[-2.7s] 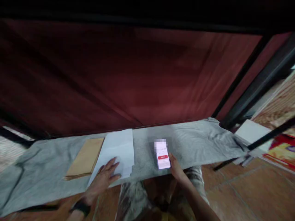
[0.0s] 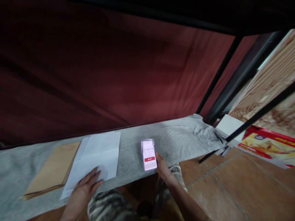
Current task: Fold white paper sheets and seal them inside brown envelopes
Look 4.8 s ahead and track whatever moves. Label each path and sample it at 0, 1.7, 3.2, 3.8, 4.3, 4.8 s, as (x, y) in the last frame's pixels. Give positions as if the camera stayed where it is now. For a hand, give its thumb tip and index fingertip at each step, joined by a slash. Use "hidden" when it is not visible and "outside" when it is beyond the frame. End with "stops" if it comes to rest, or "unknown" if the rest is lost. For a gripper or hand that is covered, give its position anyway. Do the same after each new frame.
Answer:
smartphone: (149, 155) (155, 146) (163, 133) (170, 129) (171, 134) (167, 132)
left hand: (101, 181)/(101, 173) (116, 163)/(117, 158) (162, 173)/(166, 169) unknown
right hand: (156, 154)/(151, 157) (160, 147)/(157, 150) (170, 135)/(168, 138) (174, 130)/(172, 133) (174, 138)/(176, 135) (114, 159)/(112, 151)

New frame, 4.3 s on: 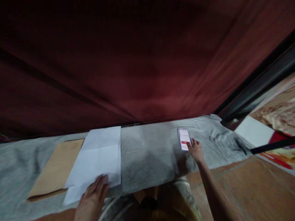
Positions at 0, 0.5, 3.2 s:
white paper sheet: (99, 156) (96, 161) (132, 134)
left hand: (104, 188)/(105, 179) (93, 178)/(89, 169) (109, 138)/(109, 138)
right hand: (186, 142)/(188, 139) (119, 164)/(117, 154) (150, 127)/(148, 126)

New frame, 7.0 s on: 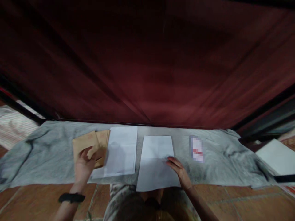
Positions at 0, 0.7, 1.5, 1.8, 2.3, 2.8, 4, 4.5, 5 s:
white paper sheet: (158, 161) (161, 159) (161, 152) (161, 150) (161, 149) stops
right hand: (173, 169)/(166, 164) (177, 181)/(168, 170) (178, 160)/(177, 163) (176, 155)/(175, 158) (175, 154)/(175, 156) (175, 152)/(177, 154) (175, 150)/(177, 151) (175, 150)/(178, 152) (163, 152)/(162, 146)

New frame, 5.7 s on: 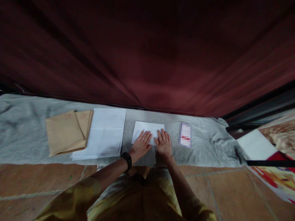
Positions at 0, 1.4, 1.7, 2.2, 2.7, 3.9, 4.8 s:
white paper sheet: (148, 133) (149, 133) (149, 133) (148, 133) (149, 133) (149, 134) (155, 134)
left hand: (151, 145)/(152, 136) (145, 134)/(143, 126) (143, 137)/(140, 128) (150, 145)/(151, 136) (144, 147)/(141, 136) (144, 148)/(146, 139) (145, 151)/(147, 142)
right hand: (156, 139)/(159, 131) (148, 133)/(150, 126) (155, 134)/(157, 127) (157, 135)/(160, 128) (157, 135)/(160, 128) (156, 129)/(155, 123) (164, 128)/(166, 131)

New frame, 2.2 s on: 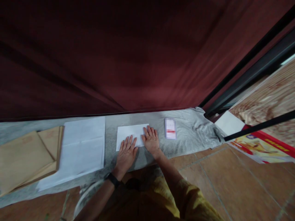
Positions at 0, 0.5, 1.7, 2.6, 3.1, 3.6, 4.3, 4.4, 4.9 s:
white paper sheet: (133, 136) (133, 136) (134, 137) (140, 135) (140, 136) (138, 137) (136, 140) stops
left hand: (136, 148)/(136, 138) (130, 152)/(125, 141) (131, 153)/(132, 143) (132, 155)/(132, 146) (133, 156)/(134, 148) (129, 155)/(136, 147) (125, 158)/(133, 148) (123, 158)/(133, 148) (125, 156)/(129, 151)
right hand: (142, 136)/(144, 128) (142, 136)/(144, 128) (140, 130)/(139, 125) (147, 127)/(150, 129) (149, 136)/(149, 137) (148, 139)/(148, 138) (149, 143)/(146, 138) (150, 144)/(146, 139) (151, 158)/(143, 152)

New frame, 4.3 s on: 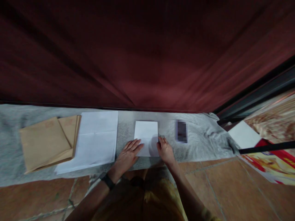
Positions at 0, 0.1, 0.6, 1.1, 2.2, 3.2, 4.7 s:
white paper sheet: (147, 138) (147, 138) (147, 137) (147, 135) (146, 134) (146, 133) (146, 131)
left hand: (135, 154)/(144, 146) (134, 154)/(143, 146) (135, 153)/(140, 148) (137, 147)/(136, 148) (135, 142)/(134, 145) (135, 139)/(134, 143) (135, 136)/(136, 135)
right hand: (159, 144)/(157, 138) (160, 145)/(156, 139) (160, 158)/(153, 152) (157, 150)/(155, 149) (156, 141)/(158, 144) (156, 138)/(157, 141) (156, 133)/(157, 136)

